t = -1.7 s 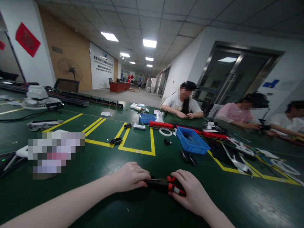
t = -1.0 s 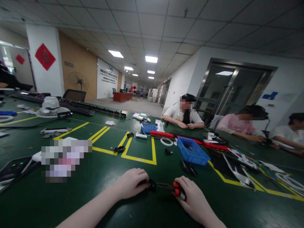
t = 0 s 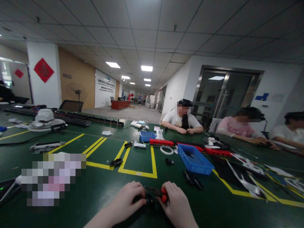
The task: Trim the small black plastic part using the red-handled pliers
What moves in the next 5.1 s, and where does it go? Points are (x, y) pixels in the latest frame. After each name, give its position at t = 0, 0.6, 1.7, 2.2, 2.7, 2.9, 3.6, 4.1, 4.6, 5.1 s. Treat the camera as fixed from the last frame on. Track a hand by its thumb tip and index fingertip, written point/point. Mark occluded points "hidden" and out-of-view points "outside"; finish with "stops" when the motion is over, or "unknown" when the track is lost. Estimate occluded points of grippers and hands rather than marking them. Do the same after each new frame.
red-handled pliers: (160, 193) (160, 198) hidden hidden (158, 200) (157, 201) (155, 200) stops
small black plastic part: (148, 199) (149, 199) hidden hidden (143, 198) (144, 198) (144, 197) (141, 198) stops

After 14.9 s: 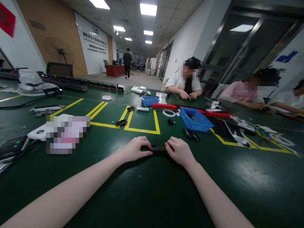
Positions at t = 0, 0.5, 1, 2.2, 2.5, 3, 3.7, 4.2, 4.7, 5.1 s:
red-handled pliers: (162, 149) (162, 150) (161, 149) (164, 151) (165, 151) (168, 150) (167, 152) (167, 153) (170, 149) (170, 154)
left hand: (152, 153)/(151, 151) (152, 154)/(151, 151) (152, 151)/(151, 151) (151, 156)/(151, 153) (151, 155)/(150, 152) (152, 155)/(156, 145) (151, 154)/(154, 152) stops
right hand: (166, 143)/(168, 149) (166, 143)/(167, 148) (164, 144)/(166, 148) (164, 158)/(163, 143) (167, 157)/(167, 150) (169, 154)/(172, 145) (168, 156)/(170, 145) (169, 156)/(170, 146) (172, 153)/(174, 143) (172, 156)/(172, 147)

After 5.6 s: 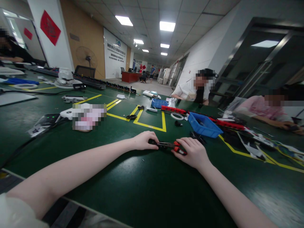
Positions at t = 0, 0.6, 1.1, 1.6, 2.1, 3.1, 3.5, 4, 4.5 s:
left hand: (158, 148)/(159, 145) (157, 148)/(159, 146) (157, 148)/(159, 146) (158, 148)/(160, 147) (159, 148)/(159, 147) (158, 145)/(159, 145) (158, 144)/(158, 146) (157, 146)/(159, 144) (157, 152)/(158, 152)

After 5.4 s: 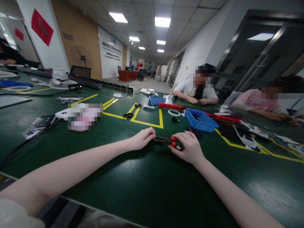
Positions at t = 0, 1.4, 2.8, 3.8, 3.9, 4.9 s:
left hand: (154, 135)/(154, 137) (155, 136)/(159, 134) (154, 141)/(154, 141) stops

